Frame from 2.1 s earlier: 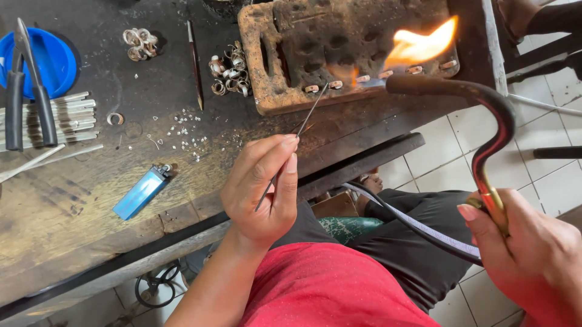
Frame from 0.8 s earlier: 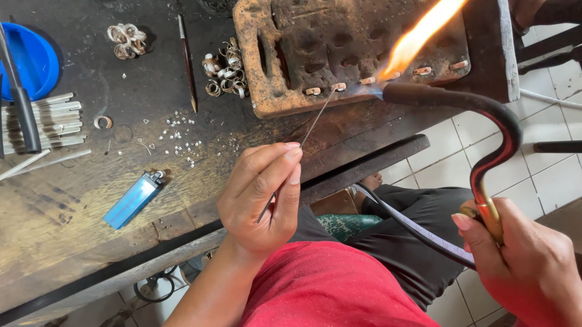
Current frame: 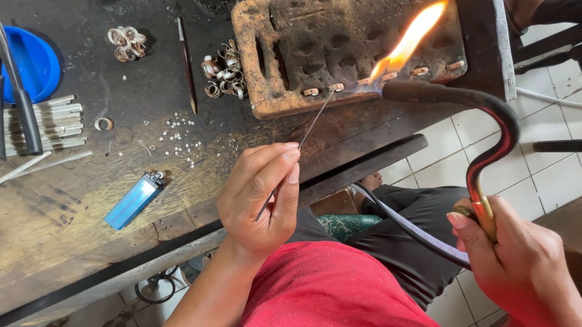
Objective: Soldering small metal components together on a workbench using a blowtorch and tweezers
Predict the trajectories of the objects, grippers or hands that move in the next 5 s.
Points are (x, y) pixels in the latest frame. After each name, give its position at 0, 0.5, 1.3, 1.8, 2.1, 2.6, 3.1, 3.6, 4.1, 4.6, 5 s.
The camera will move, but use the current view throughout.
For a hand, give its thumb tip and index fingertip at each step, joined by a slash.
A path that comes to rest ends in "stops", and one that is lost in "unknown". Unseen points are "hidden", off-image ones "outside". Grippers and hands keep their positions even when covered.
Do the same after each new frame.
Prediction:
gas blowtorch with curved neck: (510, 129) (511, 126) (536, 117) (563, 112) (507, 127) (518, 124) (519, 125) (511, 129) (538, 119) (504, 131) (519, 129)
right hand: (462, 220)/(467, 218) (461, 220)/(466, 219) (468, 215)/(473, 218) (479, 215)/(481, 223) (462, 220)/(466, 213) (462, 219)/(466, 219) (462, 219)/(466, 221) (463, 221)/(465, 223) (467, 219)/(472, 220) (462, 220)/(465, 218) (464, 226)/(482, 216)

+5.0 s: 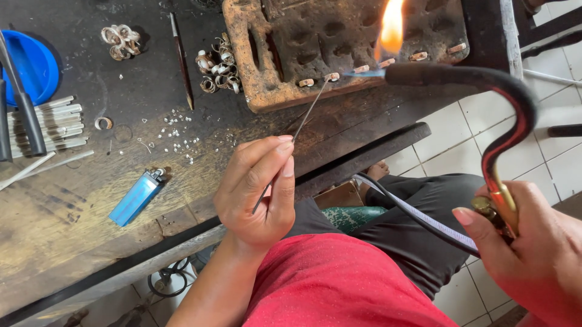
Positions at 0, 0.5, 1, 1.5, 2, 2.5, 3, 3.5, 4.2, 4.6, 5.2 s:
gas blowtorch with curved neck: (527, 111) (515, 112) (518, 111) (521, 106) (532, 104) (509, 110) (528, 106) (529, 107) (511, 110) (521, 108) (581, 104)
right hand: (469, 214)/(489, 204) (467, 207)/(490, 217) (468, 208)/(488, 218) (467, 207)/(480, 214) (468, 207)/(482, 215) (460, 207)/(472, 209) (465, 207)/(479, 218) (462, 208)/(470, 213) (453, 210)/(461, 212) (455, 209)/(464, 213) (477, 211)/(480, 218)

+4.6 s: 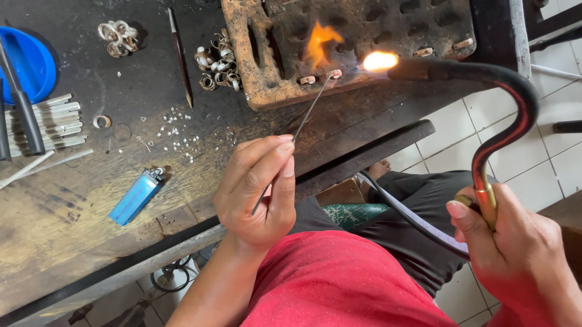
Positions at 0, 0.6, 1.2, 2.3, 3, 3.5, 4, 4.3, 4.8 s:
gas blowtorch with curved neck: (527, 105) outside (495, 111) (491, 111) (485, 109) (479, 114) (490, 110) (496, 109) (506, 106)
right hand: (458, 208)/(467, 212) (480, 211)/(484, 217) (450, 213)/(461, 221) (447, 211)/(459, 220) (453, 209)/(477, 225) (448, 209)/(473, 222) (452, 210)/(473, 221) (454, 210)/(469, 216) (453, 208)/(465, 214)

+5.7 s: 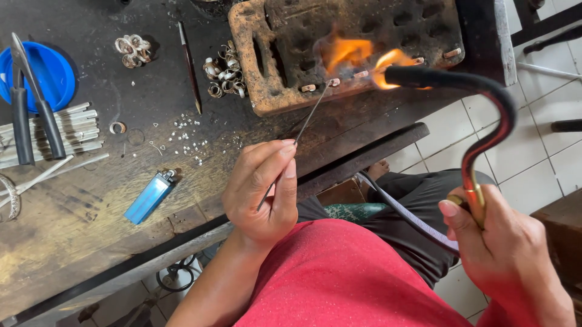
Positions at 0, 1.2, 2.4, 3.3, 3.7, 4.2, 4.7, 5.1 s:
gas blowtorch with curved neck: (507, 111) (492, 120) (491, 121) (497, 121) (497, 122) (496, 121) (496, 118) (489, 118)
right hand: (452, 208)/(462, 210) (449, 211)/(450, 209) (441, 209)/(446, 208) stops

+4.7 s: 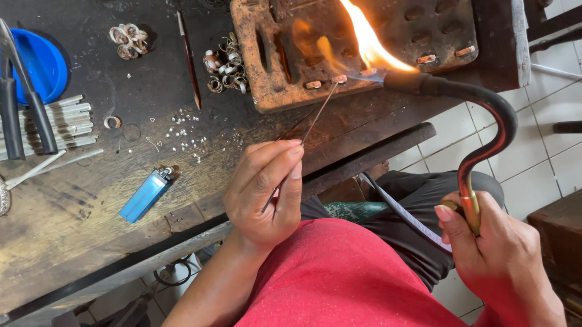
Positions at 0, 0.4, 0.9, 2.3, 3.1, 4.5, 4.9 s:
gas blowtorch with curved neck: (507, 120) (499, 119) (530, 113) (500, 119) (567, 109) (574, 110) (570, 113)
right hand: (446, 213)/(451, 213) (447, 212)/(452, 211) (456, 211)/(461, 211) (446, 212)/(450, 209) (473, 203)/(473, 204) (459, 200)/(457, 202) (457, 200)/(456, 200)

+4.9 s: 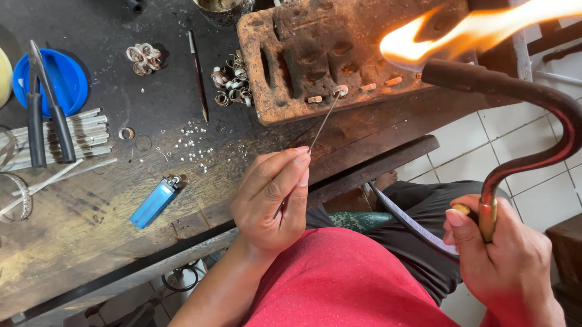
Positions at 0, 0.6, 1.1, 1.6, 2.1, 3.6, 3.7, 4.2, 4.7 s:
gas blowtorch with curved neck: (573, 127) (538, 111) (519, 111) (523, 107) (476, 120) (486, 130) (484, 131) (486, 132) (479, 136)
thin metal soldering pick: (307, 155) (210, 167) (97, 138) (76, 118) (197, 162) (278, 174) stops
small silver ring: (341, 91) (248, 88) (129, 76) (132, 70) hidden hidden hidden hidden hidden
left hand: (304, 172)/(308, 160) (207, 181)/(212, 168) (99, 141)/(97, 124) (75, 124)/(77, 104) (177, 182)/(178, 164) (276, 189)/(278, 179) stops
right hand: (460, 212)/(459, 213) (446, 206)/(446, 209) (443, 205)/(442, 214) (442, 206)/(443, 206) (441, 216)/(447, 214) (450, 226)/(473, 237) (448, 228)/(471, 238) (446, 228)/(466, 239) (442, 230)/(459, 234)

